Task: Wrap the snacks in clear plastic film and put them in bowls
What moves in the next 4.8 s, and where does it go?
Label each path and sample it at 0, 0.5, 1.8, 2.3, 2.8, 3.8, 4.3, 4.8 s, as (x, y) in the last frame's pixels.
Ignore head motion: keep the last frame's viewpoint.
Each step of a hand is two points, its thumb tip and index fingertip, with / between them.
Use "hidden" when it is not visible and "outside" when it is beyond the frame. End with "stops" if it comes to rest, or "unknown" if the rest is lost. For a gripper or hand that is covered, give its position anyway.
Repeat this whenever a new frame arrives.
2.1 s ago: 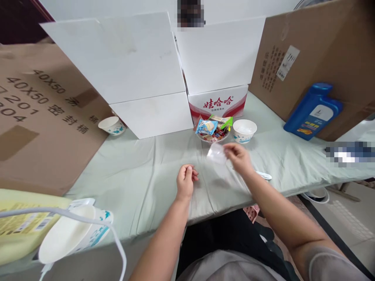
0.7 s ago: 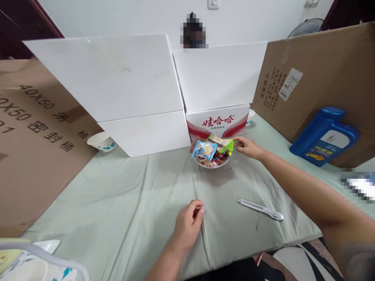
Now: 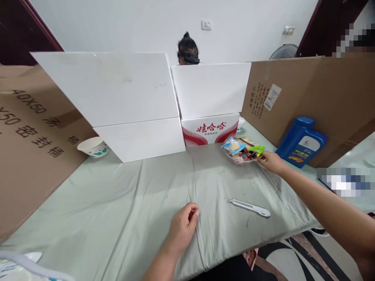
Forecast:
clear bowl of assorted snacks: (243, 151) (250, 129) stops
white paper bowl with blue pattern: (94, 148) (94, 148) (94, 148) (94, 148) (102, 164) (123, 210) (197, 156) (209, 163)
pink translucent plastic bowl: hidden hidden (89, 137) hidden hidden (99, 184) (117, 182) (117, 182)
pile of film-wrapped snacks: hidden hidden (82, 128) hidden hidden (95, 176) (114, 176) (114, 176)
left hand: (197, 211)/(198, 211) (197, 213)/(201, 213) (102, 158)/(103, 154) unknown
right hand: (255, 159)/(255, 158) (247, 144)/(251, 137) (182, 188)/(182, 188) (180, 188)/(178, 190) (181, 189)/(180, 192) (182, 189)/(178, 189) unknown

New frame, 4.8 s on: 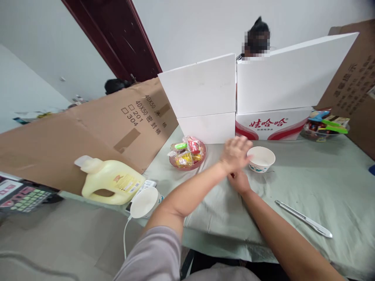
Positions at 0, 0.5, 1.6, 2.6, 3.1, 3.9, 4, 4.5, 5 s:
pink translucent plastic bowl: (187, 156) (191, 160) (196, 169) (197, 155) (193, 144) (246, 149) stops
pile of film-wrapped snacks: (186, 152) (188, 155) (192, 162) (187, 167) (186, 168) (190, 167) (190, 167) (185, 169) (185, 169)
yellow snack packet: hidden hidden hidden (205, 154) (206, 155) (206, 155) (206, 155) (207, 154) (223, 146)
clear plastic film sheet: hidden hidden hidden hidden hidden hidden hidden (209, 154) (226, 144)
left hand: (252, 154)/(250, 142) (200, 163)/(195, 143) (197, 173)/(199, 155) (183, 175)/(186, 162) (188, 172)/(190, 162) (195, 178)/(194, 163) (197, 179)/(195, 163) (204, 159)/(201, 144) (227, 153)/(222, 145)
right hand: (224, 172)/(225, 168) (214, 163)/(216, 164) (204, 171)/(205, 161) (204, 149)/(204, 137) (205, 142)/(200, 131) (259, 147)/(259, 150) (261, 148)/(261, 154) (308, 214)/(304, 207) (308, 223)/(300, 214)

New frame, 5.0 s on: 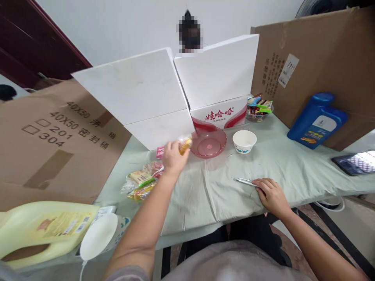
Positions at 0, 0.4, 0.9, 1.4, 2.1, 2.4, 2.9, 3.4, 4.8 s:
silver utility knife: (249, 183) (248, 187) (225, 195) (247, 180) (251, 172) stops
yellow snack packet: (185, 144) (223, 179) (225, 183) (222, 183) (215, 184) (218, 179) (215, 178) (214, 166) (208, 139)
clear plastic film sheet: (184, 143) (222, 179) (224, 184) (220, 182) (211, 184) (223, 178) (213, 186) (216, 184) (218, 194)
left hand: (187, 151)/(181, 144) (221, 188)/(217, 177) (218, 186)/(215, 183) (211, 180)/(211, 180) (195, 185)/(198, 178) (206, 179)/(208, 180) (216, 199)/(219, 198) (208, 172)/(211, 169) (195, 195)/(195, 197)
right hand: (257, 187)/(252, 183) (258, 187)/(253, 183) (240, 186)/(233, 183) (251, 177)/(249, 175) (227, 184)/(224, 182) (243, 176)/(242, 176) (231, 187)/(226, 185) (230, 182)/(226, 178) (243, 198)/(241, 197)

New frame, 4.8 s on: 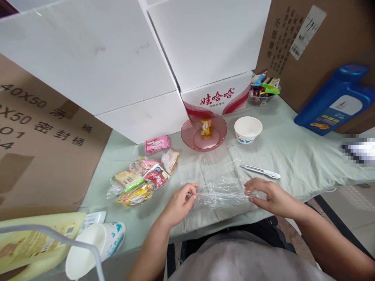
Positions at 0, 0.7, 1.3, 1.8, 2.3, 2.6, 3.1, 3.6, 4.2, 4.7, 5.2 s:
clear plastic film sheet: (221, 194) (214, 185) (216, 183) (214, 183) (212, 180) (212, 179) (214, 182) (219, 186) (216, 181) (220, 182) (219, 183)
left hand: (195, 195)/(195, 198) (190, 182)/(187, 177) (216, 196)/(221, 184) (206, 194)/(202, 176) (185, 205)/(192, 205) (183, 198)/(187, 198) (185, 179)/(184, 177) (211, 189)/(208, 176) (220, 208)/(229, 195) (222, 210)/(228, 197) (222, 210)/(227, 198)
right hand: (250, 198)/(247, 195) (238, 172)/(237, 171) (241, 163)/(241, 161) (226, 190)/(222, 172) (248, 192)/(242, 188) (246, 191)/(242, 192) (241, 173)/(240, 171) (243, 184)/(243, 187) (228, 194)/(219, 182) (221, 172)/(224, 162) (216, 171)/(216, 162)

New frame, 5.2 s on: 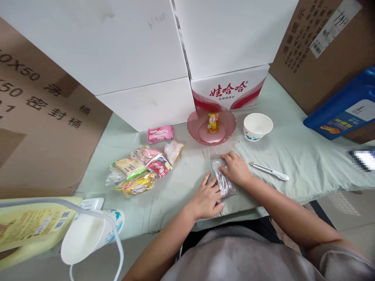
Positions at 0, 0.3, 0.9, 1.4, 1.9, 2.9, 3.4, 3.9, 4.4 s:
clear plastic film sheet: (223, 179) (219, 177) (215, 177) (209, 175) (212, 172) (211, 173) (210, 177) (216, 172) (217, 176)
left hand: (224, 205)/(229, 194) (219, 199)/(222, 188) (217, 191)/(216, 188) (213, 189)/(214, 185) (211, 186)/(210, 190) (207, 168)/(205, 169) (209, 170)/(208, 163) (208, 170)/(216, 167) (215, 173)/(216, 172)
right hand: (220, 167)/(221, 157) (221, 164)/(223, 163) (222, 172)/(221, 169) (208, 167)/(207, 159) (218, 158)/(217, 159) (224, 167)/(220, 158) (218, 186)/(212, 183) (218, 173)/(223, 176) (222, 169)/(219, 168)

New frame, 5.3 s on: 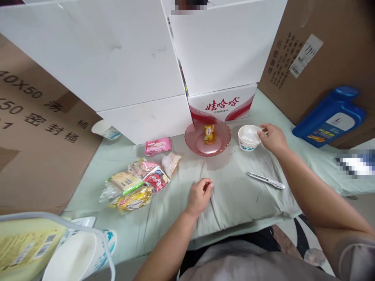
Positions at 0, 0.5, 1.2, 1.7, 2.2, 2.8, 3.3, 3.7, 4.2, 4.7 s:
silver utility knife: (265, 180) (259, 178) (253, 176) (245, 177) (261, 174) stops
yellow snack packet: (171, 163) (171, 163) (220, 179) (218, 177) (206, 177) (220, 177) (222, 179) (220, 180) (227, 177) (231, 165)
clear plastic film sheet: (171, 163) (171, 163) (220, 179) (218, 177) (205, 179) (228, 176) (224, 187) (224, 191) (228, 189) (227, 186)
left hand: (212, 185)/(212, 184) (202, 181)/(203, 174) (223, 193)/(222, 175) (211, 182)/(212, 178) (195, 176)/(191, 171) (204, 178)/(205, 179) (214, 189)/(216, 190) (215, 191)/(214, 173) (211, 189)/(213, 176) (222, 198)/(219, 191)
right hand: (259, 131)/(260, 127) (255, 170)/(253, 168) (249, 177)/(246, 174) (243, 177)/(240, 173) (216, 186)/(212, 170) (260, 171)/(254, 169) (236, 192)/(238, 199) (229, 189)/(225, 174) (233, 170)/(232, 166) (235, 171)/(232, 161)

